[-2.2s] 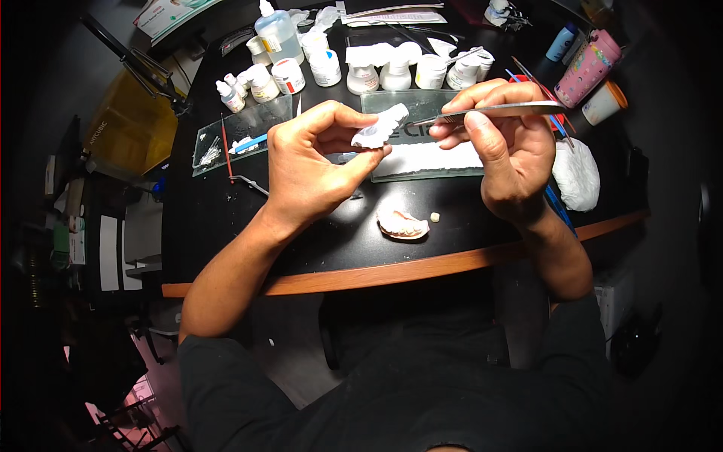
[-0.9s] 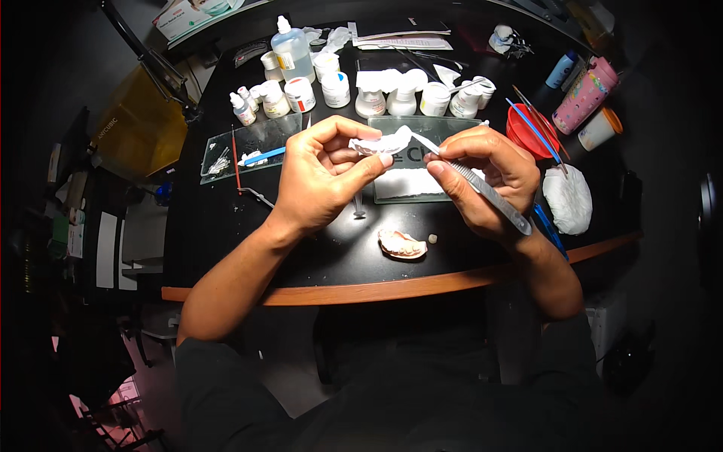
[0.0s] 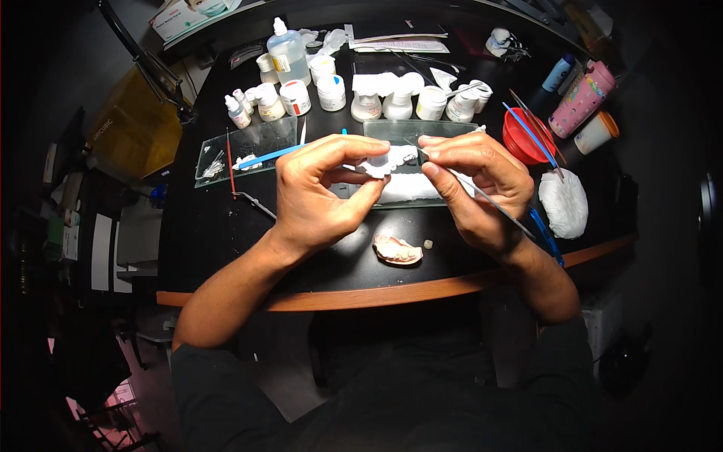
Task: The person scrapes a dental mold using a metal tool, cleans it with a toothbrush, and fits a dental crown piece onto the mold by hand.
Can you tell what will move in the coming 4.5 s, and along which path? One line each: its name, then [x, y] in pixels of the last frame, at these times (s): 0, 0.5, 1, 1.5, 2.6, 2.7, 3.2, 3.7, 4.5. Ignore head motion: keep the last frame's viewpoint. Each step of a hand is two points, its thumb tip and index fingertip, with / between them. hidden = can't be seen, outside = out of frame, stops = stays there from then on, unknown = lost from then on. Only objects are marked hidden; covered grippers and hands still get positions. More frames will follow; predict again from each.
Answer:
white plaster dental mold: [389, 160] [392, 171] [389, 173] hidden [387, 174] stops
metal scalpel: [480, 193] [474, 204] [468, 210] [460, 215] [461, 221] stops
left hand: [377, 179]/[383, 147] [379, 188]/[389, 160] [375, 191]/[384, 162] unknown
right hand: [422, 172]/[430, 158] [423, 183]/[432, 179] [423, 186]/[425, 184] [420, 188]/[420, 187] [422, 192]/[416, 189] [423, 193]/[417, 190] stops

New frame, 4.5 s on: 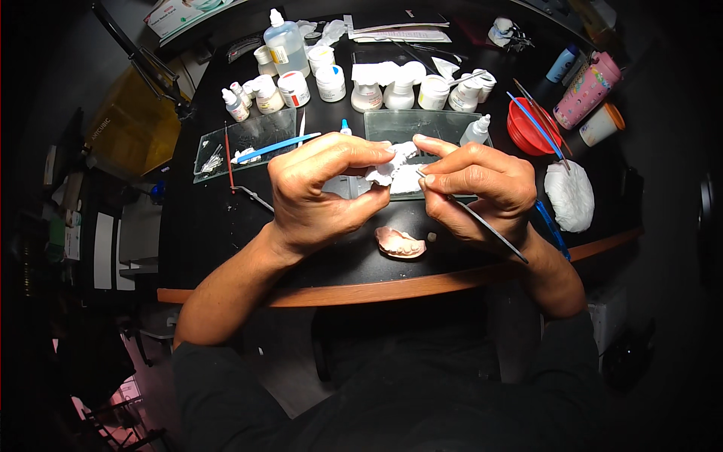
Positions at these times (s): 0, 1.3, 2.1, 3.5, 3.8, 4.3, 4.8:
right hand: [429, 183]/[424, 179] [430, 189]/[428, 184] [434, 190]/[441, 192] [430, 186]/[433, 184] [429, 187]/[428, 182] [430, 190]/[424, 185] [430, 189]/[430, 183]

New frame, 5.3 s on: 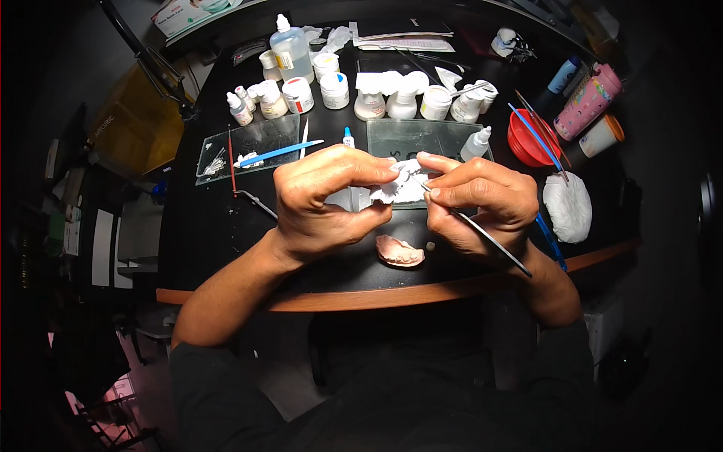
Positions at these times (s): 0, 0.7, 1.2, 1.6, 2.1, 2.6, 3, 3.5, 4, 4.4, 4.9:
right hand: [428, 200]/[433, 198] [429, 202]/[424, 197] [429, 201]/[427, 197] [431, 202]/[431, 201] [431, 202]/[444, 204] [433, 197]/[441, 201] [430, 194]/[434, 196] [436, 194]/[441, 200] [436, 198]/[447, 200] stops

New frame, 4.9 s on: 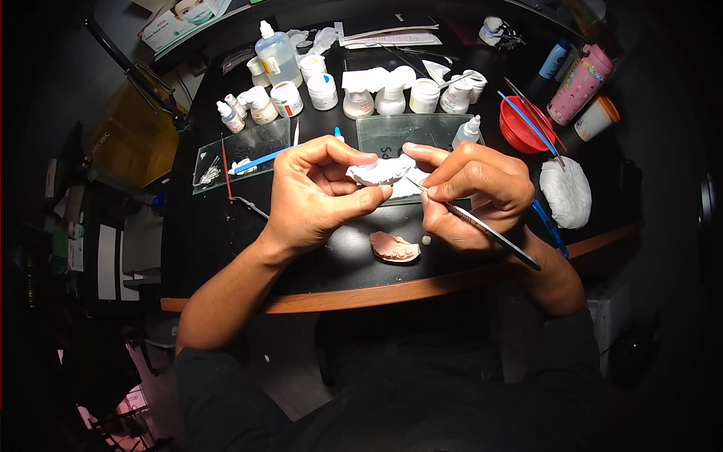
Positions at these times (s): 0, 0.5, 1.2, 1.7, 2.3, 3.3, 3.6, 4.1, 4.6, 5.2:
white plaster dental mold: [382, 171] [383, 171] [383, 159] [389, 161] [390, 162] [382, 157] [379, 156] [380, 158] [381, 160] [387, 166]
left hand: [380, 192]/[367, 162] [378, 191]/[367, 161] [368, 160]/[379, 138] [375, 166]/[386, 144] [373, 164]/[387, 146] [372, 167]/[381, 138] [374, 167]/[376, 140] [372, 167]/[376, 140] [369, 162]/[381, 143] [372, 165]/[387, 146]
right hand: [427, 194]/[438, 198] [425, 194]/[435, 200] [423, 203]/[426, 198] [420, 198]/[429, 192] [420, 204]/[425, 195] [421, 202]/[431, 199] [417, 201]/[428, 197] [418, 202]/[430, 200] [416, 203]/[429, 199] [412, 209]/[419, 199]

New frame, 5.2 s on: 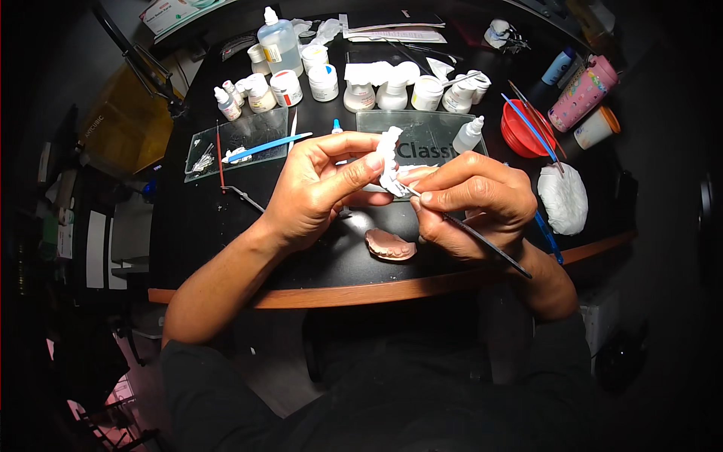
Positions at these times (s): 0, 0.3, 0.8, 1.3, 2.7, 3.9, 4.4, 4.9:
metal scalpel: [467, 231] [471, 232] [473, 231] [468, 234] [469, 214] stops
left hand: [373, 159]/[388, 141] [374, 162]/[392, 146] [375, 162]/[395, 143] [377, 160]/[391, 117] [381, 182]/[394, 145] [378, 183]/[393, 157] [375, 183]/[389, 151] [375, 184]/[387, 150]
right hand: [413, 207]/[421, 198] [413, 214]/[424, 203] [421, 205]/[431, 205] [414, 208]/[426, 203] [424, 196]/[428, 198] [420, 191]/[421, 194] stops

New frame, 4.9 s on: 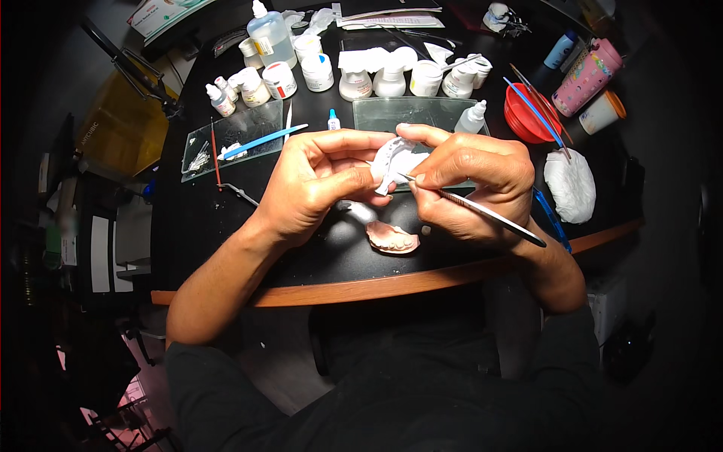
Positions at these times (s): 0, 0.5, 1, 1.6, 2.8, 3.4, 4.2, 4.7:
white plaster dental mold: [387, 162] [388, 161] [387, 161] [388, 162] [384, 158] [382, 161] [361, 152] [266, 153]
metal scalpel: [472, 207] [473, 209] [471, 209] [473, 208] [473, 209] [488, 194] [443, 200] [432, 205]
left hand: [374, 176]/[387, 139] [375, 172]/[388, 140] [375, 174]/[387, 137] [378, 172]/[389, 139] [373, 180]/[385, 136] [382, 203]/[389, 130] [364, 193]/[370, 120] [290, 163]/[246, 99]
right hand: [419, 182]/[425, 188] [422, 185]/[427, 192] [420, 186]/[426, 193] [422, 182]/[427, 188] [423, 187]/[428, 189] [433, 184]/[444, 183] [455, 229]/[461, 215] [453, 218]/[458, 203]

